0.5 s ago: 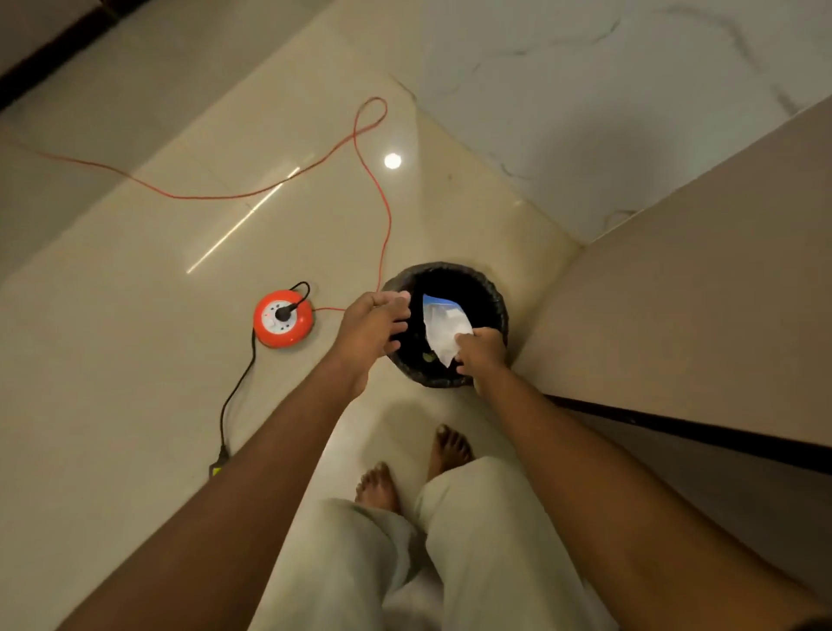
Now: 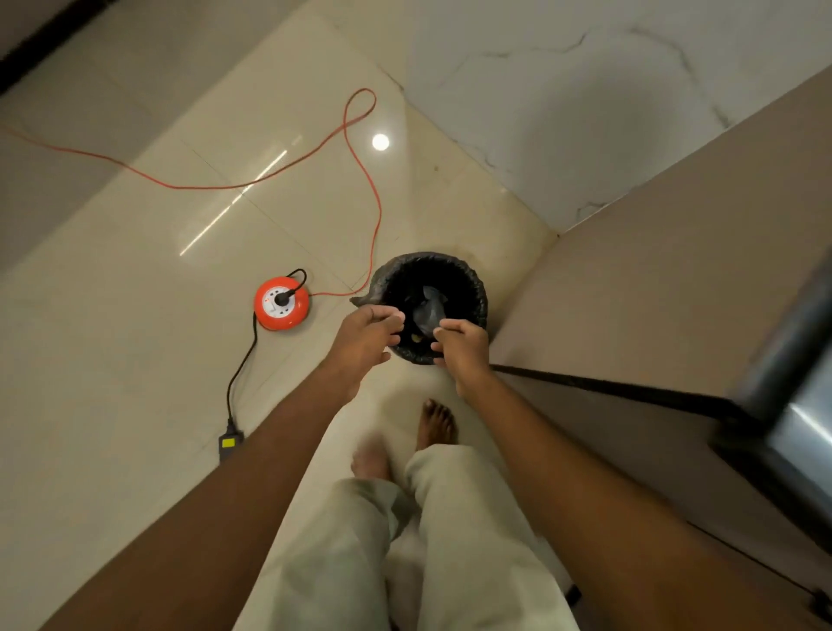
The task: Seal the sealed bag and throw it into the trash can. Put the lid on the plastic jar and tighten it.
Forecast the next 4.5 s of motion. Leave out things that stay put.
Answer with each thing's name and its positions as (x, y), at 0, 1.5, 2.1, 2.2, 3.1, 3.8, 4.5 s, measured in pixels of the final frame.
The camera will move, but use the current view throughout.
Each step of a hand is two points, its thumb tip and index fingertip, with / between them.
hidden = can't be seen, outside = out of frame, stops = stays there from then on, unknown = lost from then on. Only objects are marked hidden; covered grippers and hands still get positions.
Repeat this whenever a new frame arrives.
left hand: (401, 316)/(401, 317) outside outside outside outside outside outside
right hand: (439, 334)/(440, 327) outside outside outside outside outside outside

